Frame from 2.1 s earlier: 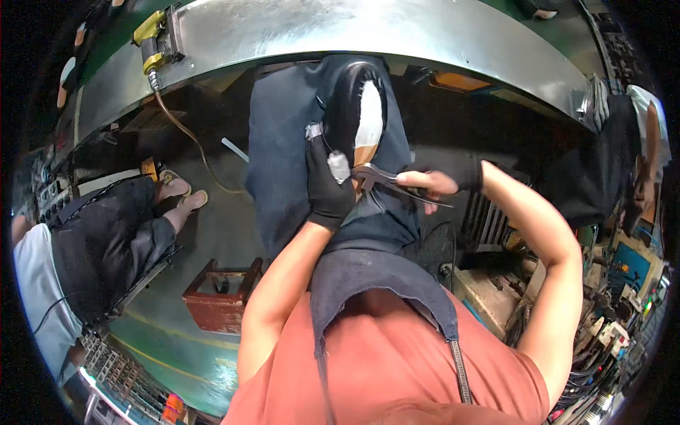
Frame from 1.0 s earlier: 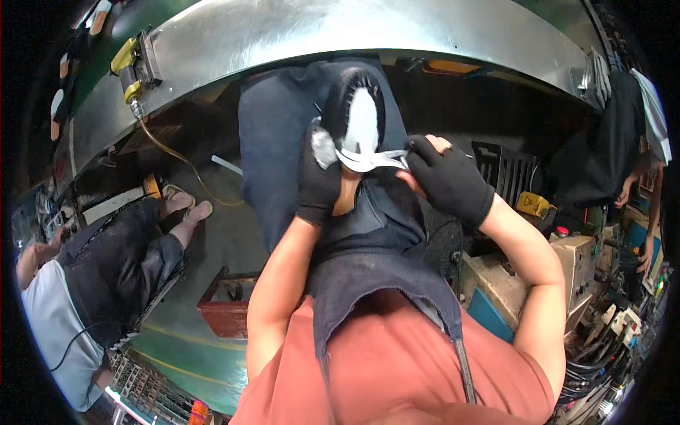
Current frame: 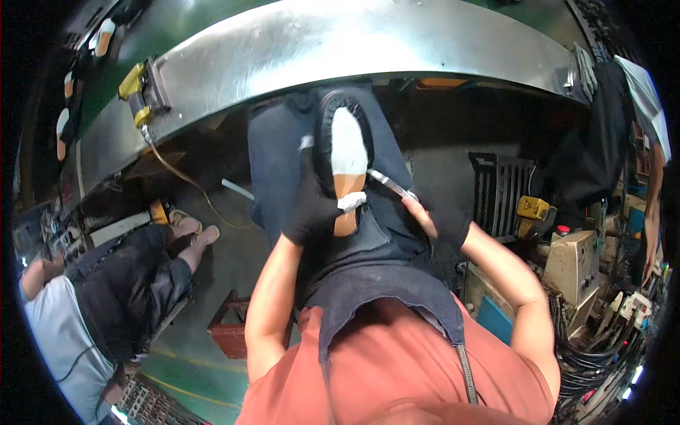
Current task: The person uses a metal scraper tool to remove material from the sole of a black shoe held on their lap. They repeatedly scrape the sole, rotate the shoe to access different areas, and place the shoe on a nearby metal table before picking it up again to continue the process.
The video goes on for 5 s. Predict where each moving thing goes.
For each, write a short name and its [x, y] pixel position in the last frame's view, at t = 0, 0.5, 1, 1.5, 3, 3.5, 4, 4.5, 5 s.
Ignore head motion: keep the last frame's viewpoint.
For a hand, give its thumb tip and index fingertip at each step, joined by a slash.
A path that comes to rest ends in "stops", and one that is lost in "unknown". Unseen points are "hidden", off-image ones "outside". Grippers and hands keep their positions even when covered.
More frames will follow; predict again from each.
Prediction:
metal lasting pliers: [391, 185] [372, 152] [365, 134] [647, 202] hidden [389, 128] [374, 139] [371, 136] [377, 142]
black leather shoe: [346, 157] outside outside stops
left hand: [364, 199]/[314, 140] outside [322, 186]/[331, 180] [307, 183]/[328, 183] [301, 139]/[327, 150] [280, 145]/[313, 149] [276, 140]/[310, 152] stops
right hand: [403, 203]/[407, 210] [377, 167]/[373, 165] [372, 146]/[368, 127] [575, 252]/[566, 227] unknown

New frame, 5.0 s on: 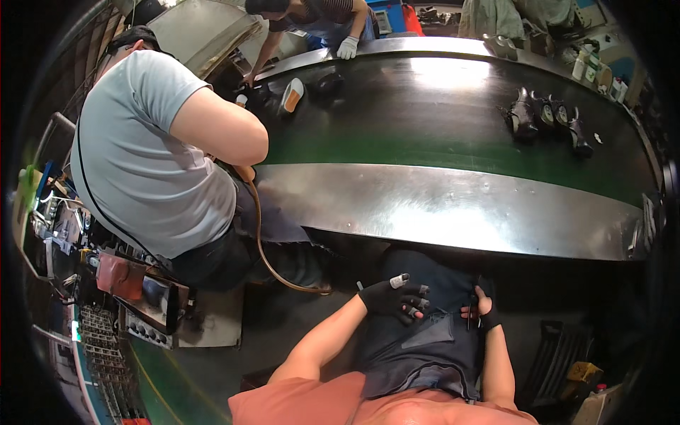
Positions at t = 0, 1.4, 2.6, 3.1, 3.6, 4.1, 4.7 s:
metal lasting pliers: [474, 297] [473, 300] [458, 306] [456, 308] [459, 300] [472, 308] [462, 307]
black leather shoe: hidden hidden [373, 109] [392, 112] [420, 126] [416, 324] [439, 302]
left hand: [407, 275]/[428, 291] [406, 272]/[428, 290] [369, 142]/[355, 127] [394, 141]/[376, 118] [424, 177]/[422, 170] [414, 351]/[409, 315] [437, 262]/[447, 267]
right hand: [477, 285]/[470, 297] [478, 285]/[469, 296] [460, 292]/[451, 309] [460, 288]/[451, 304] [461, 290]/[452, 299] [463, 334]/[460, 326] [462, 329]/[459, 335]

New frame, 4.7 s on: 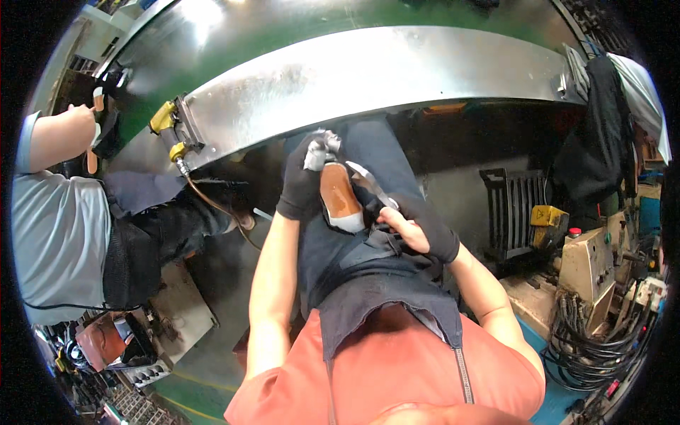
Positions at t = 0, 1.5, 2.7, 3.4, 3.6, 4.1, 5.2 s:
metal lasting pliers: [372, 186] hidden [367, 197] [355, 208] [390, 221] [351, 210] [379, 224]
black leather shoe: [339, 191] [362, 239] [357, 186] [357, 196] [354, 202] [365, 192] [365, 182]
left hand: [318, 146]/[336, 147] [331, 233]/[340, 200] [371, 215]/[335, 195] [359, 209]/[337, 187] [342, 229]/[350, 221] [374, 226]/[364, 222] [371, 231]/[349, 202]
right hand: [383, 212]/[385, 219] [400, 291]/[399, 272] [385, 206]/[404, 197] [370, 212]/[378, 206] [404, 228]/[412, 232] [372, 224]/[382, 222] [398, 231]/[415, 227]

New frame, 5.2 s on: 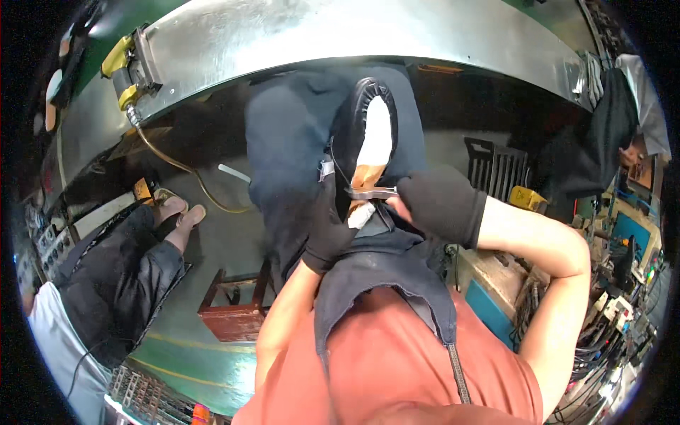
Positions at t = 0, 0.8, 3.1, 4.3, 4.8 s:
metal lasting pliers: [372, 193] [345, 286] [378, 194] [379, 207] [381, 172]
black leather shoe: [367, 143] [351, 141] [366, 140] [355, 130] [367, 138]
left hand: [361, 200]/[337, 163] [345, 163]/[322, 126] [368, 198]/[328, 155] [348, 157]/[330, 132] [337, 145]/[365, 160]
right hand: [395, 205]/[413, 201] [374, 280]/[377, 251] [394, 205]/[393, 175] [398, 220]/[410, 217] [402, 189]/[399, 197]

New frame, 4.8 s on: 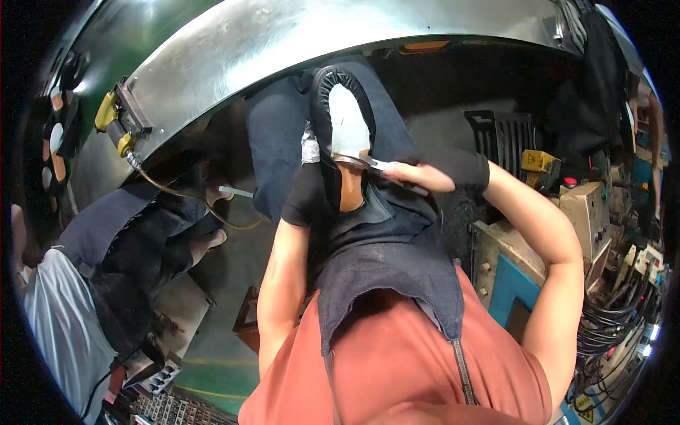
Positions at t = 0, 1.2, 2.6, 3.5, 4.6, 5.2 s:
metal lasting pliers: [363, 163] [374, 175] [386, 144] [386, 146] [360, 115] [371, 113]
black leather shoe: [343, 133] [341, 137] outside stops
left hand: [319, 146]/[352, 154] [330, 158]/[332, 134] [365, 21]/[376, 13] [255, 160]/[292, 157] [243, 141]/[280, 136] [248, 144]/[287, 138]
right hand: [385, 174]/[389, 183] [396, 190]/[403, 181] [392, 159]/[384, 179] [391, 163]/[378, 176] [354, 101]/[353, 118] [366, 101]/[364, 120]

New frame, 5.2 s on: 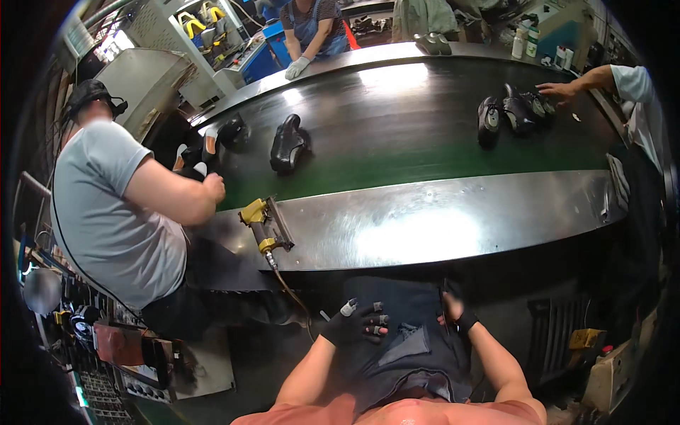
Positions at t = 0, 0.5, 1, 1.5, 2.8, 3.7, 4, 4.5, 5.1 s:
metal lasting pliers: [445, 303] [435, 313] [428, 318] [434, 309] [416, 327] hidden hidden [420, 347] [418, 332]
black leather shoe: [288, 143] [288, 143] [313, 139] [318, 151] [405, 321] [402, 361] [403, 358] [406, 324] [410, 325]
left hand: [353, 302]/[380, 308] [317, 201]/[325, 196] [320, 162]/[298, 152] [326, 188]/[325, 179] [391, 280]/[415, 293] [417, 392]/[385, 340] [415, 384]/[387, 335] [386, 323]/[393, 319] [416, 346]/[391, 327]
right hand: [444, 293]/[438, 307] [434, 304]/[429, 322] [430, 298]/[426, 319] [431, 296]/[426, 311] [428, 332]/[410, 342] [424, 411]/[415, 397] [421, 402]/[412, 388] [418, 357]/[412, 367] [434, 339]/[448, 335]

